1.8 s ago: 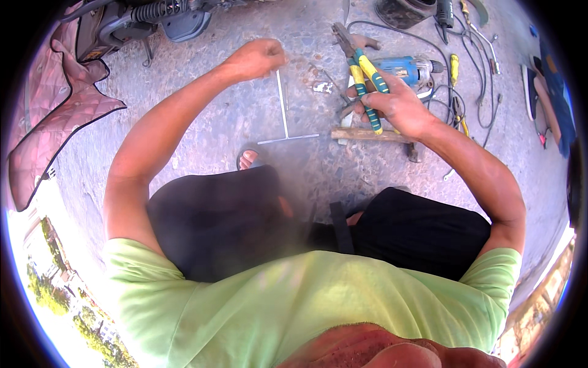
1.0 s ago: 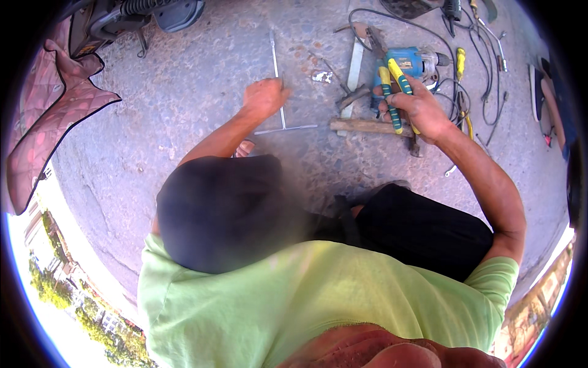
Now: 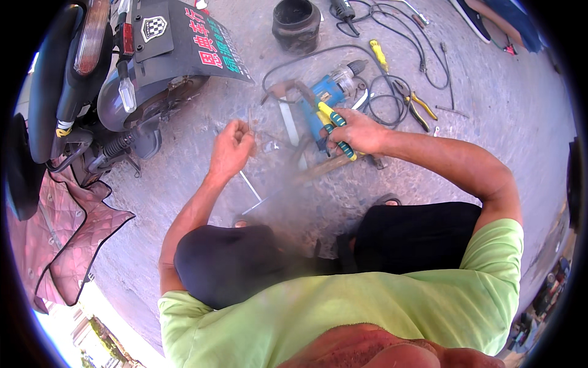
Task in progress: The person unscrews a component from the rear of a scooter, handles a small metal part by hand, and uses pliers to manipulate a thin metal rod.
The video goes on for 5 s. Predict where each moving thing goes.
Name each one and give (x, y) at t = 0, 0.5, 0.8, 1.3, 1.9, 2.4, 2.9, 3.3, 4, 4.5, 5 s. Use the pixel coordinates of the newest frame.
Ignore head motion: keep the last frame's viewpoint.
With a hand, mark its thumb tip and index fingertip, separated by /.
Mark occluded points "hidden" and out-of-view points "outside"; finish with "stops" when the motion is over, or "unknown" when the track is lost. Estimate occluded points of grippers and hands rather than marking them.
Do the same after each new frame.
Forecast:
yellow and green handled pliers: (326, 116) (329, 119) (340, 118) (342, 114) (342, 107) (347, 104) (347, 77) (342, 71) (362, 81) (361, 73) (342, 69)
thin short metal rod: hidden (277, 10) (279, 15) (280, 14) (280, 14) (283, 15) (288, 16) (283, 33) (283, 18) (283, 10) (287, 35)
left hand: (250, 136)/(248, 135) (267, 7)/(264, 5) (271, 6)/(270, 5) (270, 5)/(270, 4) (270, 11)/(271, 9) (273, 14)/(270, 11) (270, 17)/(270, 23) (266, 34)/(263, 36) (283, 9)/(281, 8) (274, 7)/(269, 5) (270, 36)/(264, 38)
right hand: (332, 139)/(323, 124) (337, 140)/(329, 129) (344, 138)/(341, 134) (346, 134)/(342, 130) (344, 127)/(339, 123) (348, 124)/(342, 121) (351, 99)/(335, 90) (349, 96)/(331, 83) (365, 106)/(352, 94) (365, 96)/(350, 86) (351, 95)/(333, 81)

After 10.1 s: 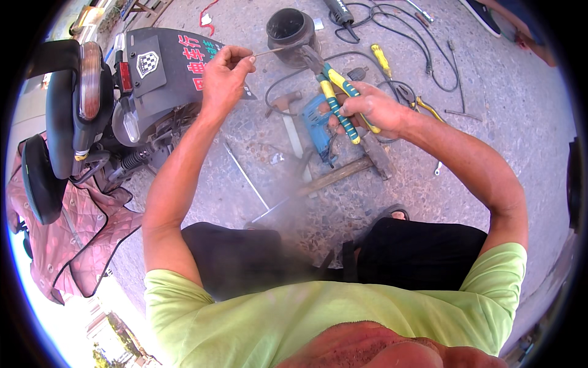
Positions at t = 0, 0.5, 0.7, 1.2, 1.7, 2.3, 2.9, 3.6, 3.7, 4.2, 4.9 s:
yellow and green handled pliers: (332, 84) (334, 85) (336, 84) (335, 86) (339, 86) (337, 86) (292, 136) (249, 169) (247, 169) (244, 168) (236, 175)
thin short metal rod: (266, 52) (260, 33) (263, 31) (266, 39) (276, 21) hidden hidden hidden hidden hidden hidden
left hand: (251, 58)/(249, 56) (249, 35)/(246, 32) (253, 31)/(251, 28) (258, 43)/(255, 43) (269, 23)/(266, 21) (270, 24)/(260, 20) (211, 175)/(212, 170) (245, 185)/(243, 182) (247, 183)/(245, 180) (234, 178)/(235, 174) (212, 171)/(215, 167)
right hand: (344, 111)/(326, 96) (345, 111)/(330, 101) (346, 111)/(331, 100) (346, 113)/(330, 99) (349, 113)/(334, 101) (348, 113)/(332, 99) (309, 157)/(296, 145) (259, 183)/(257, 174) (259, 183)/(256, 176) (255, 183)/(251, 174) (247, 190)/(242, 182)

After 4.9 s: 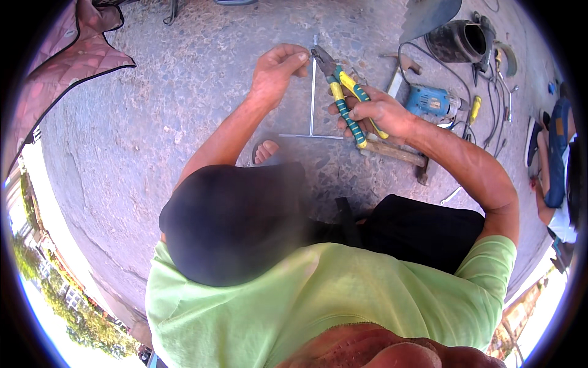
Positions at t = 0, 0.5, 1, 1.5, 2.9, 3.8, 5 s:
left hand: (303, 55)/(306, 53) (301, 55)/(306, 54) (302, 56)/(306, 56) (305, 57)/(305, 59) (308, 62)/(304, 59) (307, 65)/(301, 61) (306, 69)/(298, 63)

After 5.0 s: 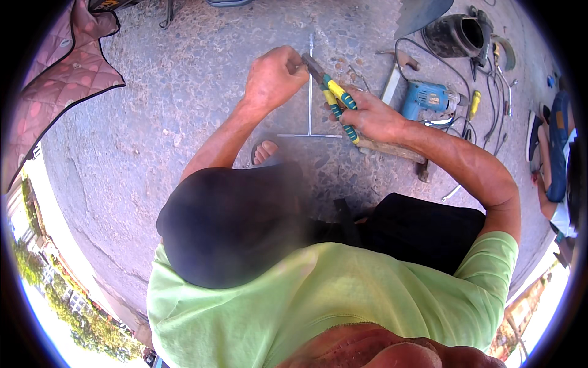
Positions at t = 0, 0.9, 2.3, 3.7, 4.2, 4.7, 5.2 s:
yellow and green handled pliers: (331, 91) (332, 90) (333, 89) (335, 92) (357, 83) (367, 78) (383, 67)
silver T-handle socket wrench: (311, 91) (311, 91) (311, 91) (311, 91) (311, 91) (317, 86) (274, 43)
left hand: (302, 68)/(294, 62) (303, 68)/(298, 61) (303, 65)/(298, 61) (306, 67)/(302, 62) (308, 143)/(317, 132) (303, 140)/(314, 131) (228, 62)/(236, 59)
right hand: (344, 121)/(329, 97) (343, 116)/(327, 96) (340, 114)/(327, 96) (345, 119)/(332, 91) (362, 110)/(351, 95) (370, 102)/(361, 88) (383, 90)/(374, 74)

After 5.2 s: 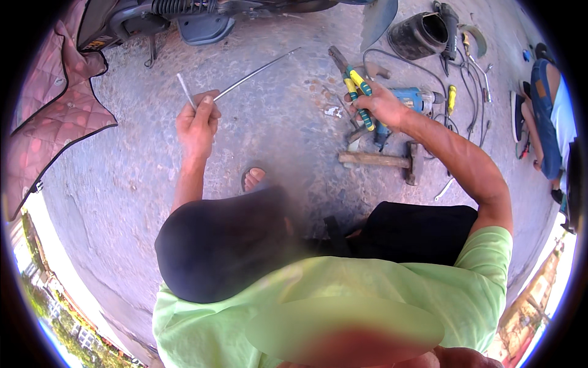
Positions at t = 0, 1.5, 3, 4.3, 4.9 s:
silver T-handle socket wrench: (245, 78) (269, 76) (276, 79) (273, 72) (271, 75)
left hand: (209, 99)/(216, 95) (207, 102)/(224, 99) (216, 109)/(215, 96) stops
right hand: (355, 104)/(346, 90) (362, 97)/(358, 71) (357, 97)/(353, 93) stops

